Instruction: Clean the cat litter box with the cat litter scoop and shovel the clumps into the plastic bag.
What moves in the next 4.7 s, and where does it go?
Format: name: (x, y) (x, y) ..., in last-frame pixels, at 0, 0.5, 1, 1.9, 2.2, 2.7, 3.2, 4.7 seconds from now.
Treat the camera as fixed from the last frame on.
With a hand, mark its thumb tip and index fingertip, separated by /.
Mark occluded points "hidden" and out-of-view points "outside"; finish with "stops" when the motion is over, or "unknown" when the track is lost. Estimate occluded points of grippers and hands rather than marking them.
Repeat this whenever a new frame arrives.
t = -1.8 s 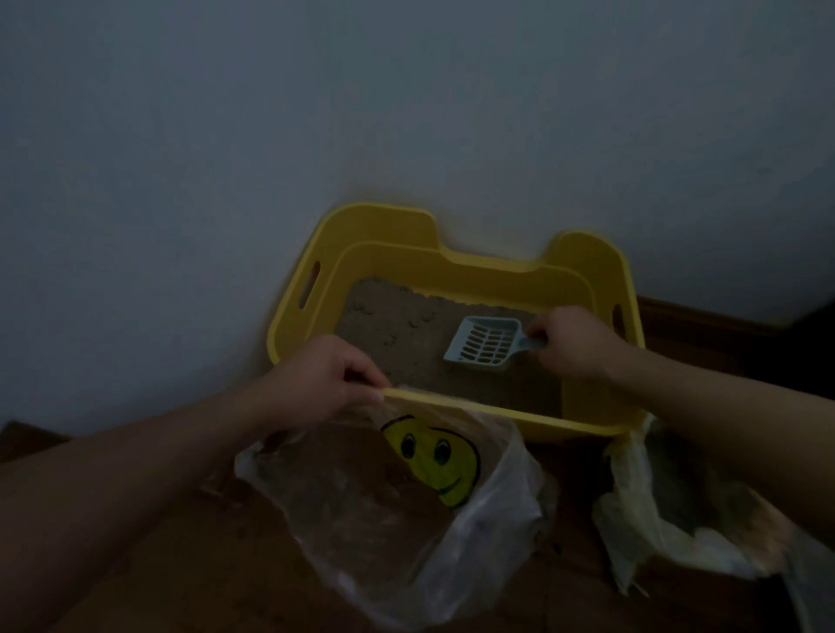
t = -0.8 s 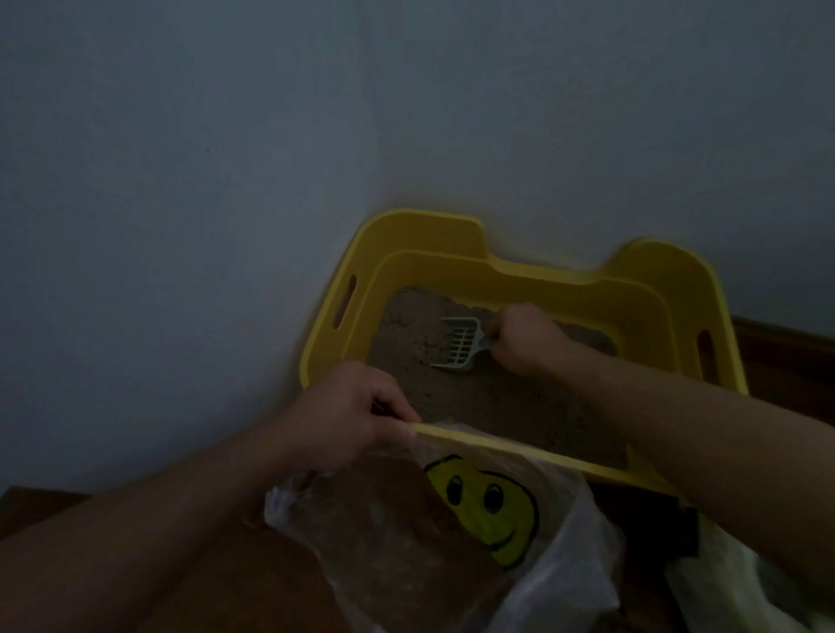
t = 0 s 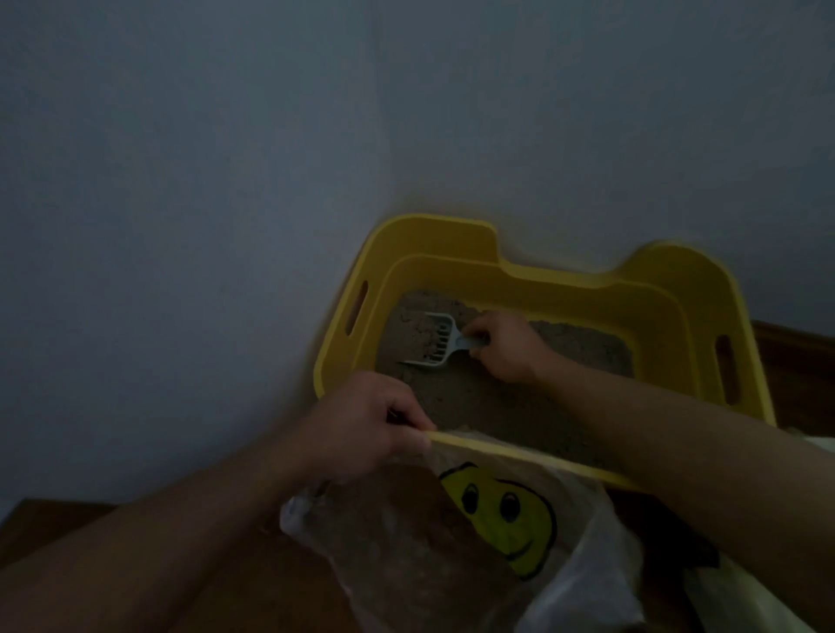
light blue slotted litter scoop: (441, 341) (462, 336) (485, 344) (516, 498) (502, 554) (488, 517) (525, 437) (436, 384)
clear plastic bag with yellow smiley face: (470, 542) (464, 548) (466, 557) (470, 585) (471, 596) (469, 586) (467, 577) (464, 550)
right hand: (475, 346)/(465, 331) (507, 346)/(496, 329) (538, 357)/(525, 338) (599, 479)/(563, 454) (577, 512)/(542, 490) (566, 481)/(535, 484) (610, 426)/(599, 428) (465, 390)/(453, 377)

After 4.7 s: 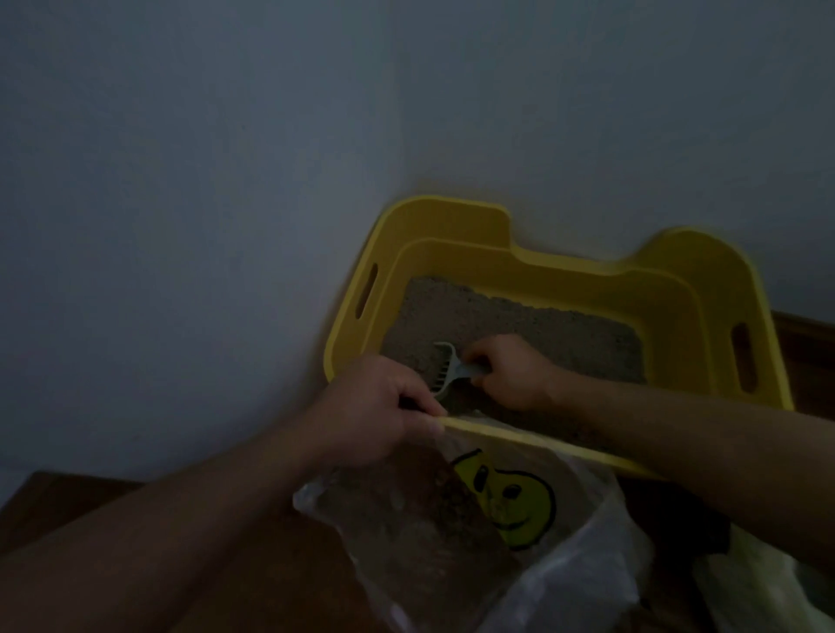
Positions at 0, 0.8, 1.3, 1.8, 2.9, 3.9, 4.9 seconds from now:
light blue slotted litter scoop: (445, 369) (493, 347) (523, 348) (528, 407) (517, 496) (587, 339) (460, 309)
clear plastic bag with yellow smiley face: (476, 532) (477, 540) (478, 546) (478, 559) (479, 561) (477, 533) (481, 508)
left hand: (444, 426)/(446, 413) (440, 422)/(444, 414) (438, 421)/(445, 416) (431, 414)/(440, 410) (439, 416)/(445, 410) (442, 421)/(446, 417) (448, 428)/(452, 418)
right hand: (475, 376)/(462, 363) (548, 363)/(532, 339) (585, 369)/(565, 340) (611, 414)/(588, 390) (597, 463)/(583, 469) (612, 326)/(637, 333) (492, 311)/(479, 299)

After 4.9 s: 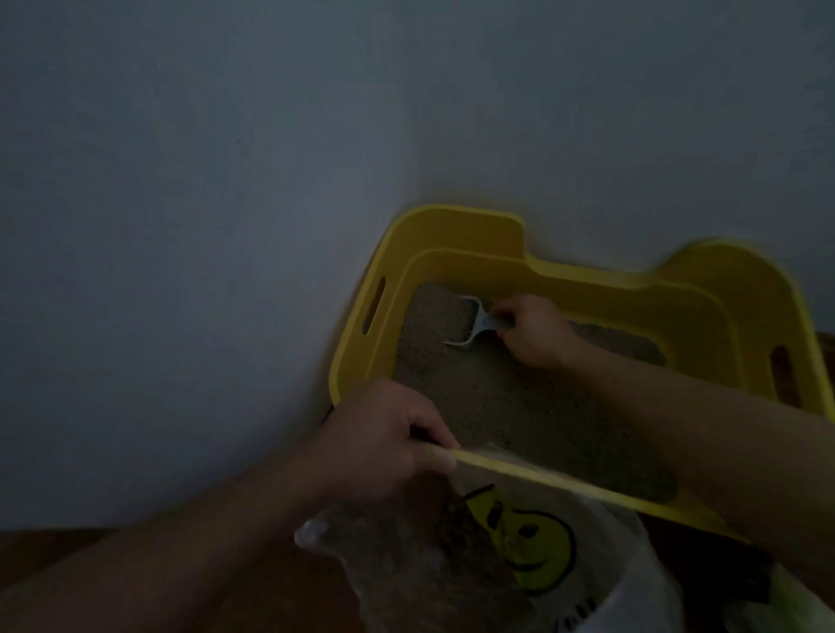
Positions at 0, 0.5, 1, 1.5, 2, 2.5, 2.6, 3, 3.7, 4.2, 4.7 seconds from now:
light blue slotted litter scoop: (471, 322) (453, 334) (491, 340) (520, 356) (549, 415) (537, 496) (525, 534) (505, 584) (499, 559) (531, 490) (547, 341)
clear plastic bag with yellow smiley face: (493, 551) (488, 577) (490, 592) (492, 603) (492, 606) (492, 615) (490, 629) (491, 619) (494, 628) (490, 615) (491, 599)
left hand: (458, 459)/(463, 448) (453, 458)/(458, 448) (453, 453)/(458, 449) (453, 452)/(458, 447) (447, 447)/(456, 449) (444, 443)/(452, 459) (451, 447)/(458, 455) (451, 447)/(456, 441) (452, 446)/(459, 441) (447, 444)/(458, 453) (453, 448)/(458, 451)
right hand: (505, 326)/(491, 312) (508, 342)/(493, 325) (554, 356)/(537, 336) (595, 373)/(575, 346) (638, 430)/(620, 407) (634, 497)/(606, 473) (626, 529)/(590, 494) (598, 544)/(566, 545) (592, 527)/(559, 530) (627, 493)/(627, 496) (594, 375)/(590, 379)

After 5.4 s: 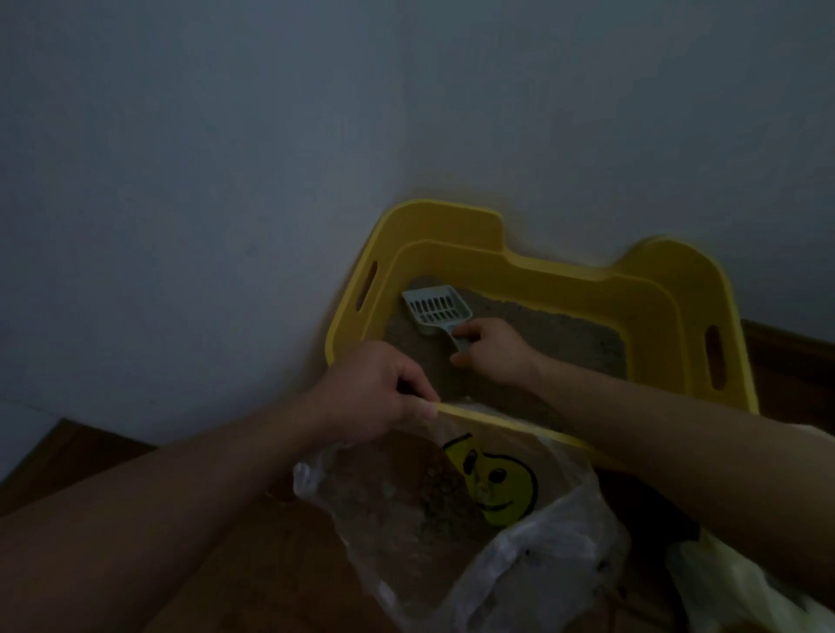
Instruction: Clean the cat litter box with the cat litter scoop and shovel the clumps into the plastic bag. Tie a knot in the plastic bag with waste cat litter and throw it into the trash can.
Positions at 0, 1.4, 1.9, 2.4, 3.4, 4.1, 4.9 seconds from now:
light blue slotted litter scoop: (442, 315) (462, 346) stops
clear plastic bag with yellow smiley face: (463, 522) (467, 561) (474, 563) (488, 564) outside (620, 600) (628, 622)
left hand: (436, 411)/(439, 402) (438, 405)/(440, 398) (341, 473)/(311, 419) (338, 436)/(332, 439) (727, 478)/(672, 498) (598, 498)/(649, 440) (697, 422)/(549, 458)
right hand: (452, 357)/(455, 328) (509, 587)/(465, 528) (551, 571)/(555, 586) (571, 550)/(574, 559) (612, 419)/(625, 419) (658, 395)/(651, 437) (594, 474)/(594, 444)

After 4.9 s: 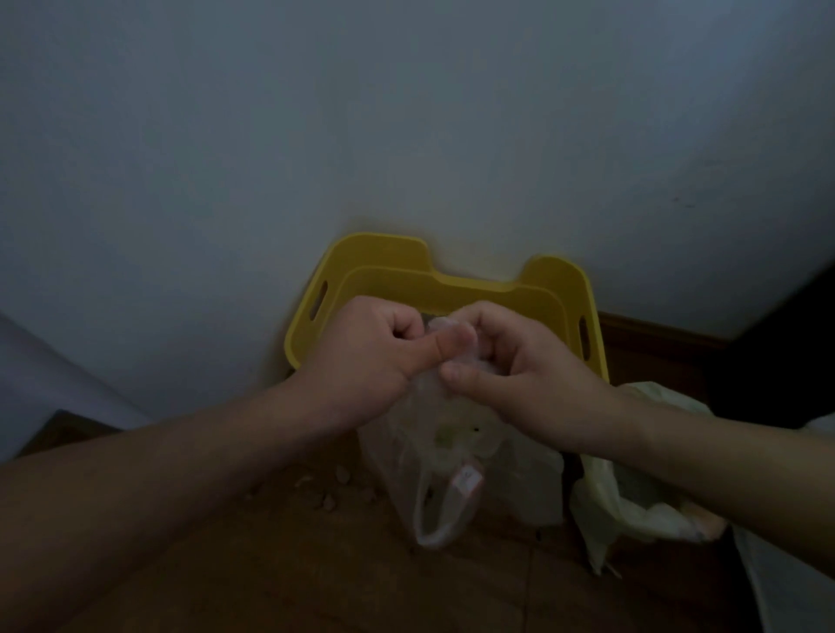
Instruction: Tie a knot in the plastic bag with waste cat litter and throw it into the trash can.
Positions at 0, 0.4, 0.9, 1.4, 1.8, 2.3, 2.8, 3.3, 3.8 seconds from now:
clear plastic bag with yellow smiley face: (457, 444) (462, 453) (469, 465) (470, 466) (459, 457) (447, 431) (450, 407) (448, 400) (453, 411)
left hand: (476, 323)/(415, 363) (463, 400)/(414, 369) (458, 397)/(415, 374) (458, 373)/(454, 356) (427, 365)/(438, 381) (433, 368)/(463, 373) (446, 368)/(447, 350) (394, 328)/(393, 330) (327, 347)/(318, 358)
right hand: (440, 370)/(437, 350) (441, 343)/(447, 347) (440, 345)/(446, 357) (430, 338)/(450, 342) (461, 382)/(443, 371) (458, 341)/(452, 364) (451, 354)/(470, 352) (489, 310)/(506, 325) (538, 329)/(557, 342)

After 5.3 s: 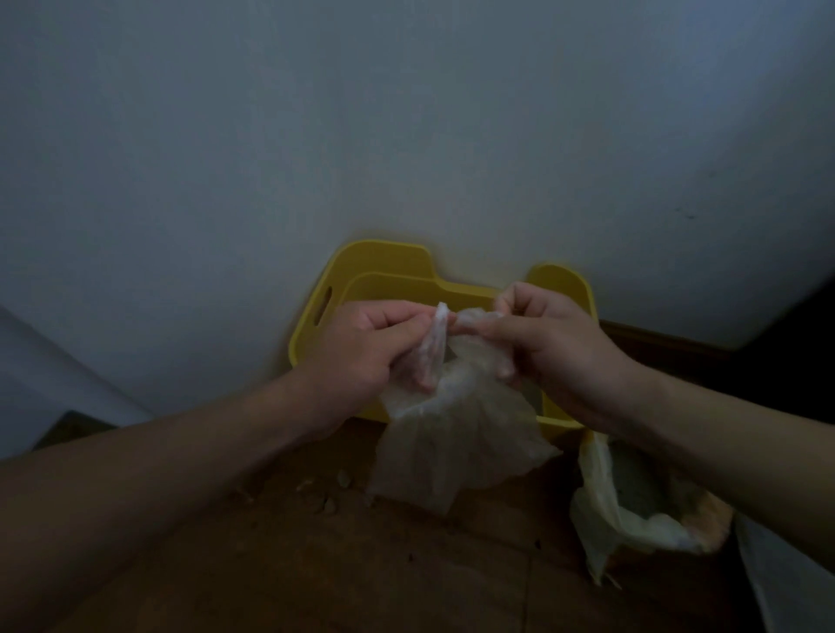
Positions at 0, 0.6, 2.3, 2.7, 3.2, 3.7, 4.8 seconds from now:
left hand: (428, 320)/(451, 318) (455, 360)/(463, 324) unknown
right hand: (473, 320)/(499, 323) (428, 355)/(454, 335) unknown

